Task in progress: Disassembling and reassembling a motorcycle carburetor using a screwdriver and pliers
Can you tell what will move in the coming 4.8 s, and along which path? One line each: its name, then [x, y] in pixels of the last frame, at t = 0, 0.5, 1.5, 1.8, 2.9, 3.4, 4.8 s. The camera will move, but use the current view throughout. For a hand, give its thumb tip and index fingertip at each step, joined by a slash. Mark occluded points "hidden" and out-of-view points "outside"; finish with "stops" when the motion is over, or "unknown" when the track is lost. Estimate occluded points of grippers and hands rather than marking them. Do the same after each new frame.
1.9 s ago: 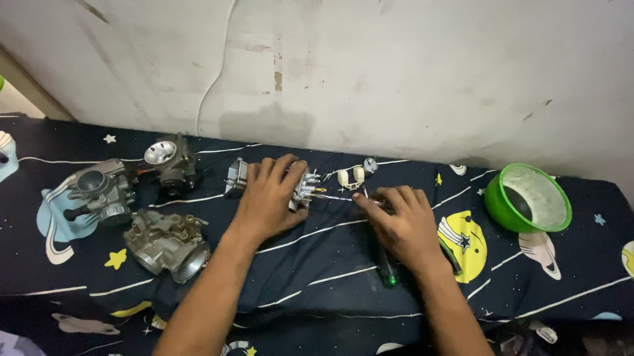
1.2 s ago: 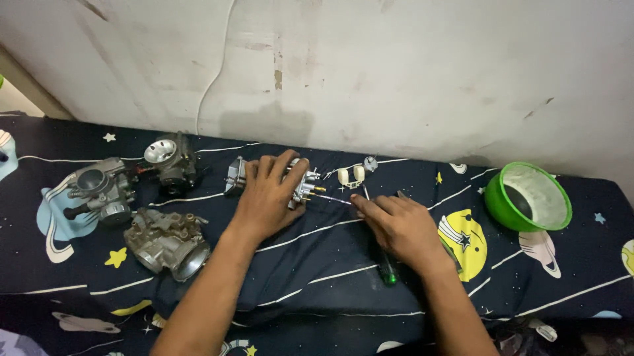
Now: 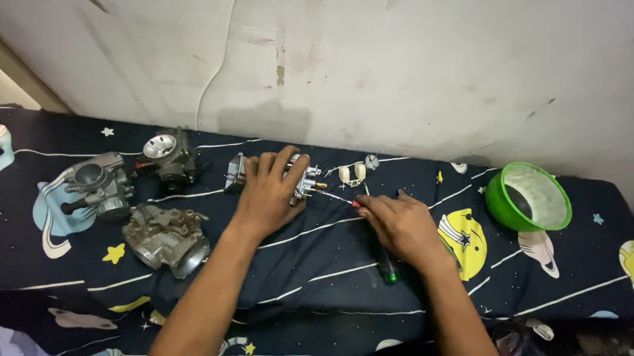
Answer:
red-handled screwdriver: [357, 205] [355, 203] [356, 202] [357, 201] [358, 199] [358, 204] [383, 194]
left hand: [294, 200]/[306, 159] [294, 202]/[307, 159] [294, 203]/[307, 159] [294, 201]/[306, 159] [296, 202]/[310, 161] [297, 202]/[309, 162] [328, 205]/[306, 153]
right hand: [360, 211]/[356, 200] [363, 214]/[361, 205] [362, 211]/[357, 198] [361, 211]/[359, 199] [363, 208]/[362, 196] [362, 210]/[361, 203] [378, 203]/[379, 193]

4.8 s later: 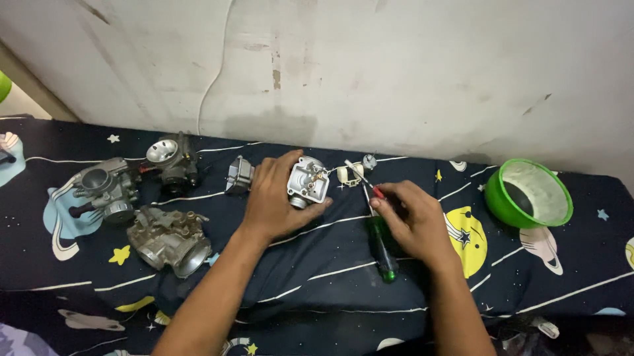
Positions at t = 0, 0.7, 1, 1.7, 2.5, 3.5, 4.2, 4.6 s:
silver carburetor body: [307, 182] [319, 192] [318, 191] [318, 193] [319, 191] [329, 180] [355, 180] [365, 182]
red-handled screwdriver: [376, 192] [392, 201] [390, 202] [391, 200] [389, 205] [400, 235] stops
left hand: [324, 205]/[301, 154] [334, 223]/[321, 172] [332, 223]/[320, 167] [333, 217]/[323, 172] [337, 225]/[320, 166] [328, 204]/[321, 168] [352, 203]/[346, 167] [356, 201]/[354, 167]
right hand: [373, 202]/[374, 191] [390, 207]/[397, 202] [384, 210]/[395, 203] [384, 207]/[396, 202] [365, 208]/[372, 203] [335, 209]/[338, 159] [363, 209]/[364, 160] [372, 210]/[371, 160]

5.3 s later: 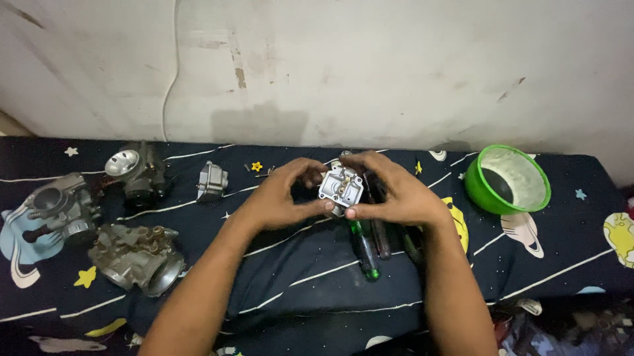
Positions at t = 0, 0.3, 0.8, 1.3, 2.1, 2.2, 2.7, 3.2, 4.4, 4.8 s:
silver carburetor body: [341, 188] [338, 189] [338, 191] [338, 192] [336, 193] [336, 193] [337, 193] [337, 193] [323, 201] [319, 207]
left hand: [330, 207]/[327, 172] [301, 169]/[295, 150] [272, 173]/[273, 157] [281, 189]/[287, 168] [284, 186]/[288, 165] [283, 185]/[289, 165] [284, 186]/[293, 164] [281, 181]/[290, 164] [274, 154]/[286, 146] [270, 152]/[279, 148]
right hand: [344, 216]/[340, 162] [331, 208]/[334, 166] [326, 199]/[328, 170] [322, 205]/[324, 173] [318, 205]/[320, 171] [318, 204]/[320, 172] [317, 206]/[321, 175] [318, 206]/[322, 172] [330, 216]/[330, 177] [330, 224]/[327, 185]

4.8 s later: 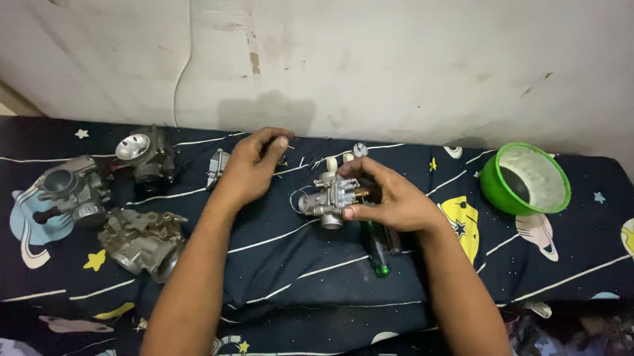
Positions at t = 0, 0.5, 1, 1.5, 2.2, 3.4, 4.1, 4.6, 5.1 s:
silver carburetor body: [331, 199] [334, 209] [333, 212] [331, 208] [327, 204] [332, 188] [335, 187] [333, 189] [329, 184]
small metal screw: hidden [289, 151] [294, 161] [297, 164] [302, 168] [306, 167] [319, 174] [328, 181] hidden
left hand: [283, 141]/[292, 137] [286, 157]/[290, 143] [290, 165]/[302, 154] [291, 166]/[299, 160] [297, 173]/[304, 165] [303, 170]/[307, 163] [314, 178]/[315, 169] [325, 184]/[326, 175] [290, 166]/[295, 151]
right hand: [342, 217]/[340, 177] [355, 233]/[344, 185] [354, 232]/[337, 186] [346, 231]/[336, 186] [340, 182]/[342, 193] [357, 169]/[347, 161] [345, 169]/[343, 159] [333, 187]/[334, 176] [336, 180]/[336, 172]

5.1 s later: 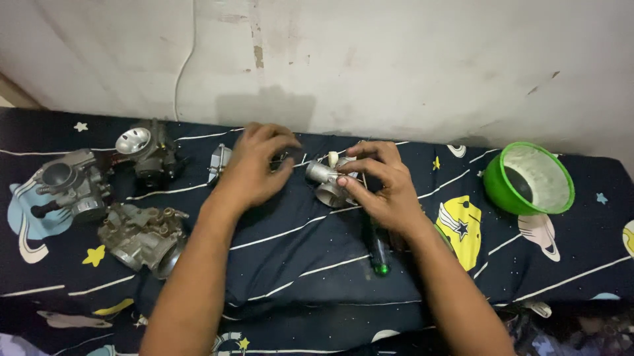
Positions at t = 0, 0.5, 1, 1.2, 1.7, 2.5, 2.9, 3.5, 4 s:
left hand: [293, 164]/[298, 148] [274, 174]/[281, 168] [276, 172]/[282, 169] [275, 171]/[283, 165] [310, 172]/[310, 166] [324, 177]/[324, 171] stops

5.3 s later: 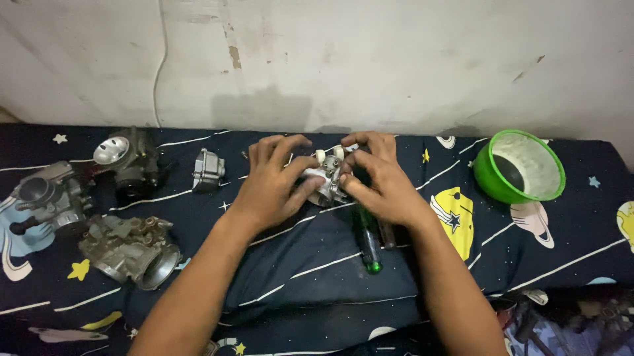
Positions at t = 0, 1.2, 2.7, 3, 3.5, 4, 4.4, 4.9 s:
silver carburetor body: [326, 183] [323, 181] [322, 185] [319, 186] [319, 193] stops
left hand: [319, 183]/[314, 168] [326, 204]/[320, 166] [332, 214]/[325, 170] [327, 216]/[316, 176] [332, 217]/[311, 181] [331, 216]/[315, 181] [330, 219]/[314, 182] [336, 227]/[311, 181]
right hand: [341, 179]/[347, 175] [336, 185]/[334, 181] [330, 190]/[346, 187] [331, 191]/[339, 189] [332, 197]/[330, 193] [332, 199]/[331, 192] [331, 201]/[333, 195] [332, 200]/[332, 188]

